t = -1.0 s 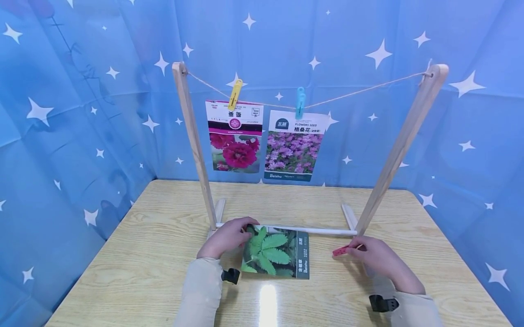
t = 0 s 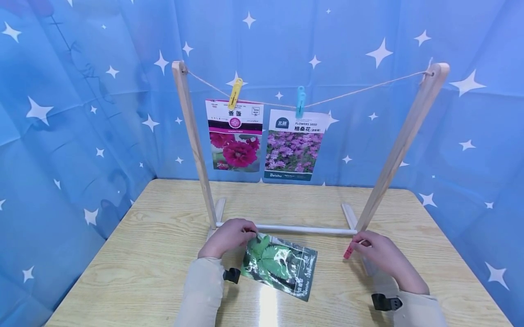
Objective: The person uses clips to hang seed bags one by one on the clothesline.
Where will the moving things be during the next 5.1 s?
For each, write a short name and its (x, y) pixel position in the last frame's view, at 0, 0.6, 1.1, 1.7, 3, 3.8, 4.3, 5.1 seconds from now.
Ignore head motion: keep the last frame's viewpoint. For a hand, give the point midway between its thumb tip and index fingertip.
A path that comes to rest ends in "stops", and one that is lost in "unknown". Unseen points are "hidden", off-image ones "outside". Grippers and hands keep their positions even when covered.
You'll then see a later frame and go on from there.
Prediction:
green seed bag with leaf picture: (280, 265) (284, 254) (295, 233) (319, 226) (340, 199) (344, 184) (343, 173) (347, 164)
red clothes clip: (350, 250) (352, 248) (355, 247) (369, 234) (381, 222) (389, 200) (369, 186) (371, 160)
left hand: (263, 235) (266, 230) (270, 218) (288, 216) (304, 206) (310, 199) (310, 193) (318, 190)
right hand: (358, 244) (360, 244) (363, 242) (379, 233) (397, 224) (407, 200) (382, 191) (386, 160)

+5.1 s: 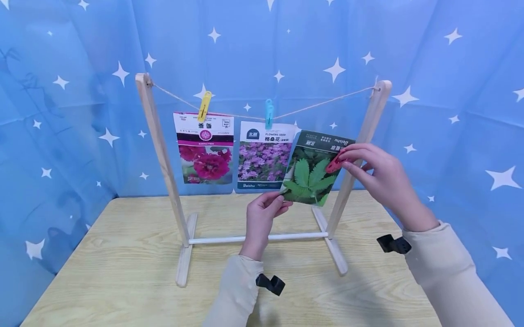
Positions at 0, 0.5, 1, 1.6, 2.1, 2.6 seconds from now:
green seed bag with leaf picture: (315, 169) (313, 161) (311, 157) stops
red clothes clip: (336, 164) (337, 146) (340, 126) (342, 99) (338, 91) (331, 98)
left hand: (290, 196) (291, 192) (291, 188) (293, 186) stops
right hand: (348, 164) (351, 143) (354, 124) (358, 90) (350, 77) (341, 84)

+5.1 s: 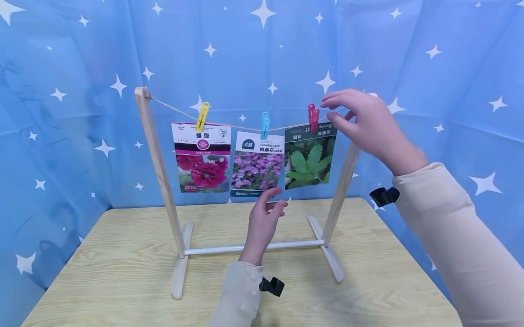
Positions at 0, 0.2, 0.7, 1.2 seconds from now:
left hand: (289, 194) (288, 194) (296, 204) (302, 216)
right hand: (331, 110) (334, 118) (340, 151) (346, 179)

